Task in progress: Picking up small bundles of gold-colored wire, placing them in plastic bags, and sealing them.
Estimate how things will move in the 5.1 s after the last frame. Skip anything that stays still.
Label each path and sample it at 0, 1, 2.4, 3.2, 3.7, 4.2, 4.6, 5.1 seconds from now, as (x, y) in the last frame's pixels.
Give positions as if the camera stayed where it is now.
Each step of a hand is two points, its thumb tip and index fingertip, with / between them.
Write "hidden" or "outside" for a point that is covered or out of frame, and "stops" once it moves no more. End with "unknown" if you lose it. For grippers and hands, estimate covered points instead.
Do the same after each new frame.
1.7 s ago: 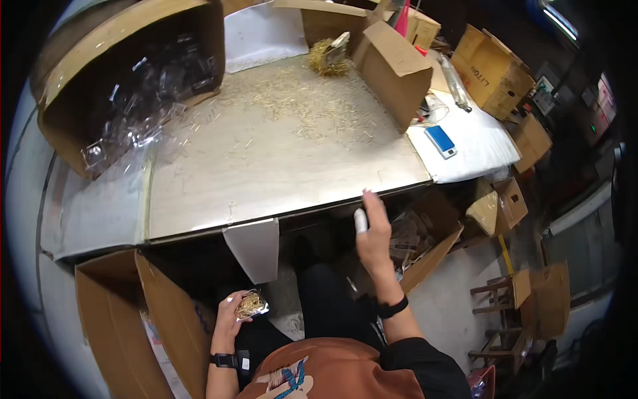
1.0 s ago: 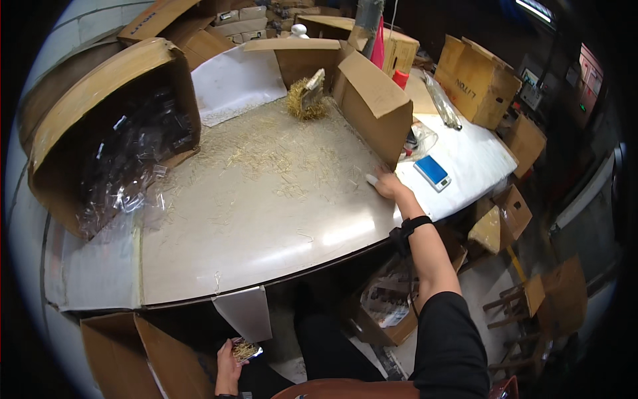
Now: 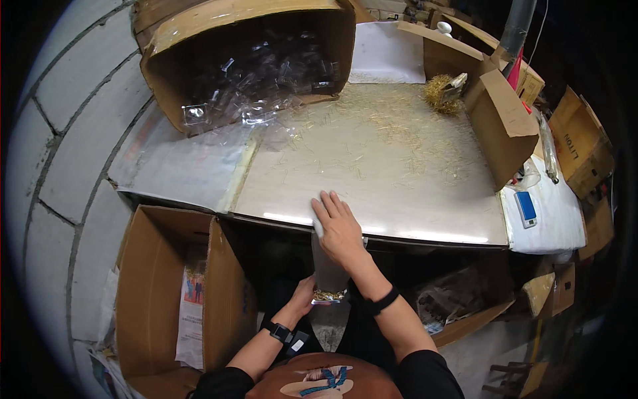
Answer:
clear plastic box of gold pins: (328, 296) (313, 305) (323, 300) (320, 306) (327, 292) (325, 285) (300, 273) (181, 263)
left hand: (318, 272)/(331, 276) (308, 290)/(318, 293) (311, 278)/(324, 285) (315, 288)/(326, 294) (320, 273)/(331, 276) (321, 265)/(331, 268) (289, 250)/(304, 252) (166, 256)/(177, 254)
right hand: (317, 226)/(319, 200) (332, 303)/(323, 289) (344, 196)/(346, 175) (348, 306)/(343, 292) (359, 289)/(358, 275) (348, 275)/(349, 266) (322, 281)/(320, 262) (352, 292)/(344, 276)

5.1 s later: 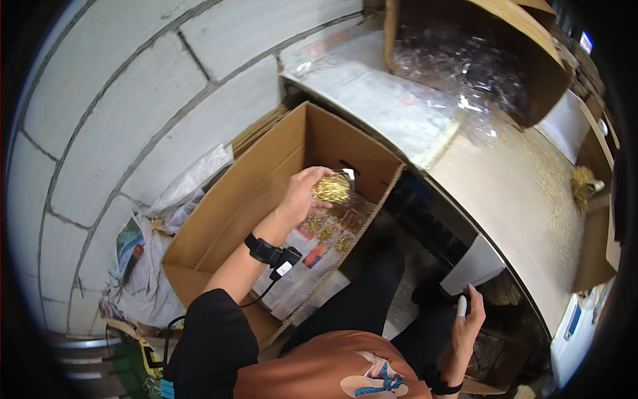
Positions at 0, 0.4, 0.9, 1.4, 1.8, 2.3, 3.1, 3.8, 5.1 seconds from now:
clear plastic box of gold pins: (334, 188) (306, 239) (328, 266) (323, 266) hidden hidden hidden hidden hidden
clear plastic box for gold pins: hidden hidden hidden hidden hidden (469, 123) (491, 236) (455, 272) (422, 300)
small pile of gold pins: hidden hidden hidden hidden hidden (533, 222) (533, 234) (533, 234) (427, 301)
left hand: (320, 171)/(332, 176) (296, 230)/(303, 229) (321, 263)/(323, 259) (323, 262)/(325, 263) (316, 172)/(319, 169) (471, 125)/(459, 105) (494, 209)/(497, 212) (458, 245)/(458, 250) (424, 274)/(428, 291)
right hand: (464, 302)/(470, 285) (442, 300)/(444, 286) (430, 307)/(431, 295) (431, 311)/(431, 298) (522, 260)/(525, 248) (532, 238)/(536, 226) (511, 237)/(525, 219) (474, 260)/(480, 257) (440, 310)/(442, 296)

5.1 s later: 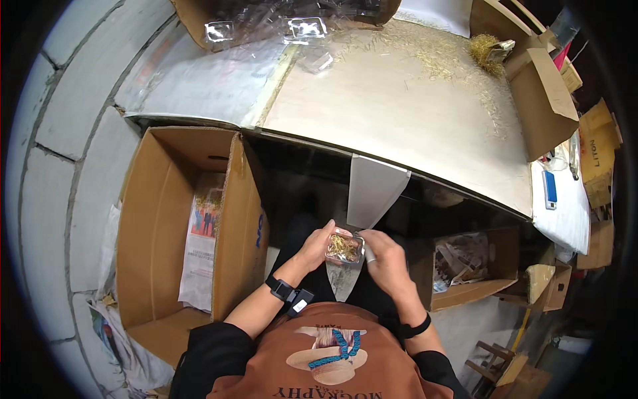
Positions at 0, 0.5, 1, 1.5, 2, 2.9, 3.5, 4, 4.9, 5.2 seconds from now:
clear plastic box for gold pins: (344, 248) (350, 238) (309, 224) (306, 223) (328, 230) (349, 243) (343, 246) (345, 238) (350, 219) (357, 221)
small pile of gold pins: (343, 249) (350, 238) (312, 224) (313, 218) (330, 227) (346, 244) (343, 246) (346, 238) (352, 220) (361, 221)
left hand: (334, 221)/(351, 234) (341, 211)/(360, 218) (304, 210)/(311, 214) (295, 204)/(305, 211) (317, 206)/(331, 217) (342, 221)/(354, 231) (345, 223)/(356, 227) (338, 216)/(351, 219) (344, 208)/(351, 205) (349, 210)/(355, 207)
right hand: (366, 251)/(358, 237) (370, 238)/(359, 214) (486, 160)/(494, 141) (458, 123)/(469, 112) (437, 125)/(448, 112) (365, 252)/(356, 236) (360, 250)/(354, 227) (363, 249)/(360, 228) (367, 245)/(374, 227) (360, 245)/(360, 234)

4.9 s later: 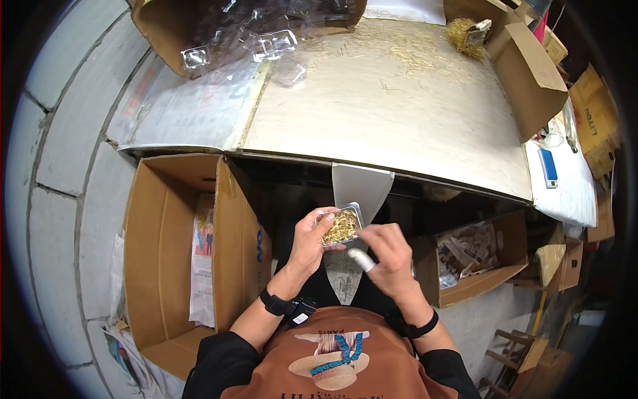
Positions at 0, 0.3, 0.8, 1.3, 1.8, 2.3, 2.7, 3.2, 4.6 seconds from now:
clear plastic box for gold pins: (340, 226) (346, 228) (322, 233) (314, 238) (342, 245) (346, 247) (342, 260) (340, 252) (352, 230)
small pile of gold pins: (340, 227) (346, 229) (322, 234) (313, 238) (340, 245) (345, 247) (342, 260) (339, 253) (352, 231)
left hand: (332, 216)/(340, 212) (338, 217)/(344, 214) (320, 228)/(324, 220) (300, 219)/(314, 225) (332, 218)/(344, 226) (334, 224)/(349, 232) (343, 240)/(348, 242) (338, 233)/(347, 233) (348, 218)/(359, 209)
right hand: (357, 251)/(361, 232) (352, 251)/(349, 240) (360, 211)/(356, 202) (389, 110)/(389, 90) (367, 146)/(367, 120) (395, 250)/(385, 236) (357, 250)/(351, 232) (360, 265)/(347, 249) (370, 250)/(372, 217)

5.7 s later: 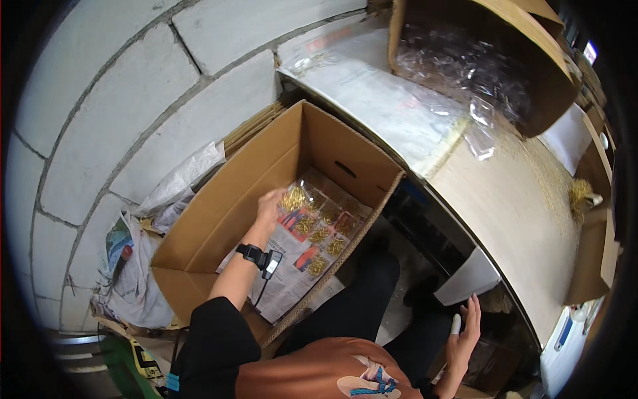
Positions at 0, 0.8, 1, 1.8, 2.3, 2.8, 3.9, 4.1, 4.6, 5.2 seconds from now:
clear plastic box for gold pins: (294, 199) (293, 218) (292, 215) hidden hidden hidden hidden hidden hidden hidden
clear plastic box for gold pins: (480, 143) (480, 143) (480, 143) (480, 143) (480, 143) (480, 143) (485, 225) (476, 237) (443, 223) (444, 248)
empty clear plastic box: hidden hidden hidden hidden hidden hidden (499, 222) (491, 237) (462, 223) (465, 246)
small pile of gold pins: (293, 200) (293, 218) (292, 215) hidden hidden hidden hidden hidden hidden hidden
left hand: (283, 191)/(290, 190) (286, 228)/(288, 226) (280, 236)/(282, 234) (295, 271)/(298, 273) (323, 110)/(322, 119) (441, 133)/(436, 136) (486, 213)/(485, 215) (479, 226)/(477, 225) (452, 213)/(461, 215) (459, 251)/(468, 240)
right hand: (462, 319)/(470, 298) (452, 311)/(449, 292) (458, 313)/(455, 293) (458, 302)/(460, 284) (568, 243)/(576, 239) (549, 237)/(559, 233) (491, 252)/(504, 236) (483, 259)/(487, 246) (468, 234)/(468, 229) (458, 263)/(459, 253)

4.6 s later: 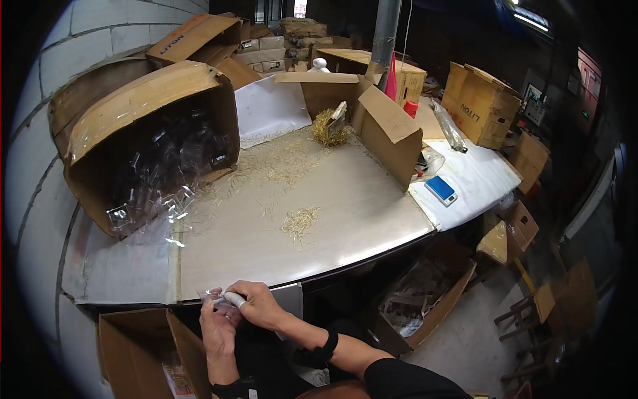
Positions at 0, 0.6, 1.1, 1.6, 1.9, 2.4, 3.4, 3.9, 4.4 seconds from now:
clear plastic box for gold pins: (221, 304) (240, 317) (245, 330) (249, 351) (247, 350) (287, 351) (293, 349) (286, 354) (275, 342)
empty clear plastic box: (216, 299) (230, 312) (243, 323) (209, 232) stops
small pile of gold pins: (299, 222) (299, 222) (299, 222) (299, 222) (299, 222) (271, 232) (290, 350) (285, 353) (273, 340)
left hand: (206, 301)/(219, 290) (234, 317)/(238, 298) (240, 334)/(242, 319) (240, 347)/(238, 345) (239, 347)/(238, 342) (274, 341)/(282, 338) (278, 336)/(292, 335) (279, 344)/(283, 341) (268, 332)/(275, 332)
right hand: (229, 299)/(226, 296) (247, 320)/(241, 315) (256, 341)/(242, 332) (254, 227)/(244, 216) (286, 207)/(285, 192) (280, 251)/(273, 229) (311, 348)/(294, 344) (293, 205)/(286, 193) (289, 230)/(289, 210)

